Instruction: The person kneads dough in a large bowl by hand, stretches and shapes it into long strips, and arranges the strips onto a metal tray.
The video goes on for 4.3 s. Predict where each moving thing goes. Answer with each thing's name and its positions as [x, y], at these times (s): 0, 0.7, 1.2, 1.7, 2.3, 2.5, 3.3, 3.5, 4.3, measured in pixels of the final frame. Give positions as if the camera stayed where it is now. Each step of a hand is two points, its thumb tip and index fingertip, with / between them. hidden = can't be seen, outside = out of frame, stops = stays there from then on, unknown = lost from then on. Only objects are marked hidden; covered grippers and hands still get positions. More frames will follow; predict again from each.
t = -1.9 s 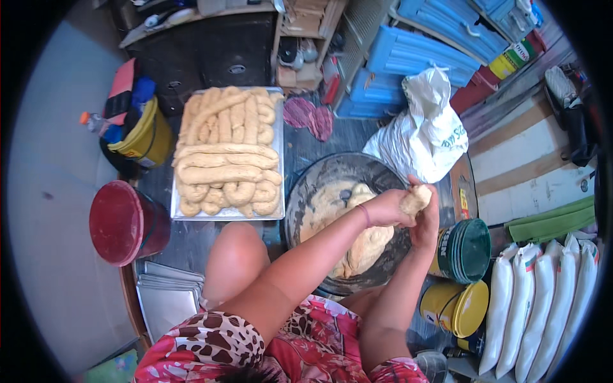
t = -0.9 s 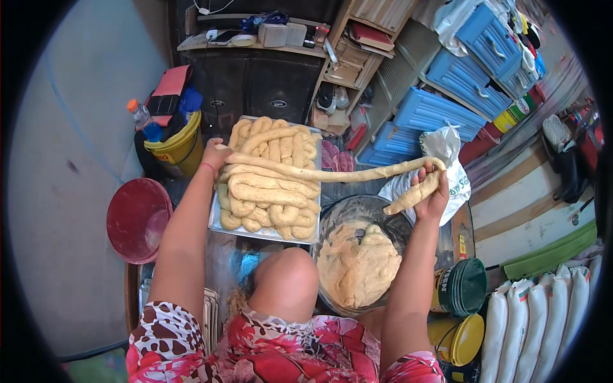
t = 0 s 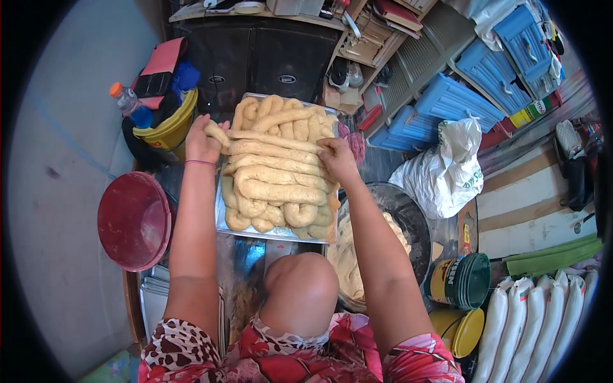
long dough strip: [273, 141] [285, 137] [300, 148] [289, 145] stops
long dough strip: hidden hidden hidden hidden [353, 255] [349, 258] [417, 247] [371, 250] [402, 237]
large dough mass: [351, 259] [351, 259] [351, 259] [383, 255] [380, 253] [382, 252] [389, 254] [378, 258] [354, 260]
left hand: [207, 111]/[209, 111] [254, 126]/[260, 118] [309, 142]/[298, 126] [368, 238]/[359, 236] [350, 249]/[346, 251] [346, 253]/[342, 254] [392, 266]/[385, 266] [357, 285]/[350, 270] [418, 247]/[419, 240]
right hand: [319, 153]/[321, 143] [318, 142]/[315, 129] [360, 175]/[364, 161] [357, 260]/[364, 260] [366, 245]/[375, 246] [365, 251]/[372, 250] [450, 235]/[456, 224] [427, 234]/[437, 225] [411, 259]/[407, 236]

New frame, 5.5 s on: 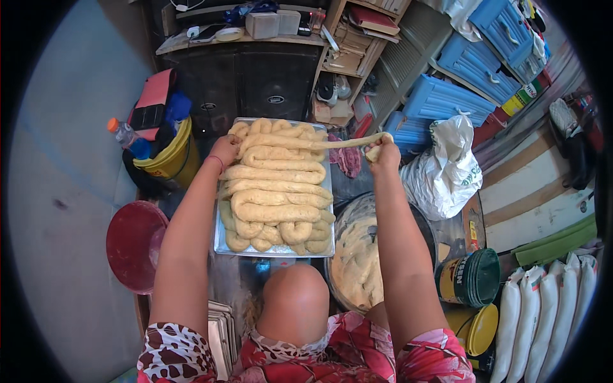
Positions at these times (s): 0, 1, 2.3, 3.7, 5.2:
long dough strip: [306, 144] [285, 141] [294, 145] stops
long dough strip: hidden hidden [361, 267] [369, 258] [454, 216]
large dough mass: [362, 263] [362, 263] [378, 260] [388, 262] [388, 262]
left hand: [241, 142]/[241, 138] [263, 130]/[263, 126] [353, 272]/[347, 271] [364, 269]/[360, 258] [417, 210]/[420, 197]
right hand: [382, 130]/[377, 131] [318, 152]/[318, 142] [368, 272]/[372, 263] [379, 254]/[375, 249] [500, 221]/[495, 212]

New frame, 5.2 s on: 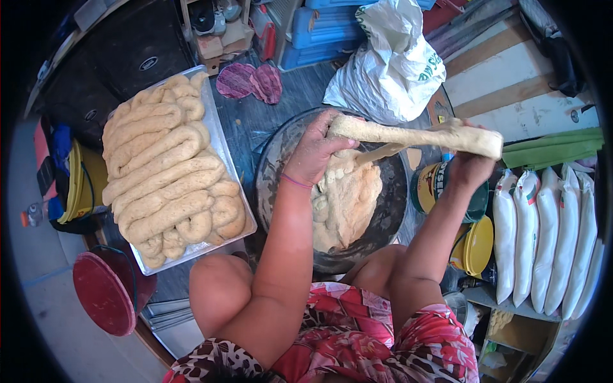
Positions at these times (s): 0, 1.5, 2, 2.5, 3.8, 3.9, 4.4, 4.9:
long dough strip: [417, 137] [303, 188] [311, 177] [433, 187] [185, 217] [186, 213] [210, 245] [163, 274]
left hand: [351, 141]/[352, 120] [293, 207]/[290, 199] [315, 185]/[313, 177] [423, 202]/[409, 173] [106, 32]/[104, 38] [131, 50]/[123, 59] [174, 93]/[171, 83] [179, 109]/[180, 92]
right hand: [490, 138]/[479, 123] [311, 186]/[308, 182] [306, 191]/[302, 178] [427, 157]/[431, 133] [302, 212]/[288, 202] [341, 263]/[303, 233] [428, 377]/[390, 381] unknown

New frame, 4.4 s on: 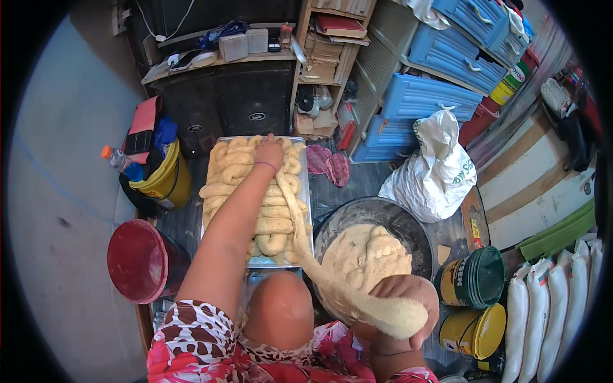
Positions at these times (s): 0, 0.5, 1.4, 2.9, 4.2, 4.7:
long dough strip: [302, 239] [275, 236] [265, 196] stops
left hand: [281, 149]/[279, 140] [285, 161]/[287, 150] [274, 225]/[262, 200] [285, 243]/[278, 223] [372, 271]/[367, 250] [364, 264]/[365, 242]
right hand: [432, 340]/[405, 328] [461, 308]/[377, 293] [261, 149]/[264, 130] [268, 138]/[275, 128] [378, 284]/[384, 275] [324, 259]/[328, 250]

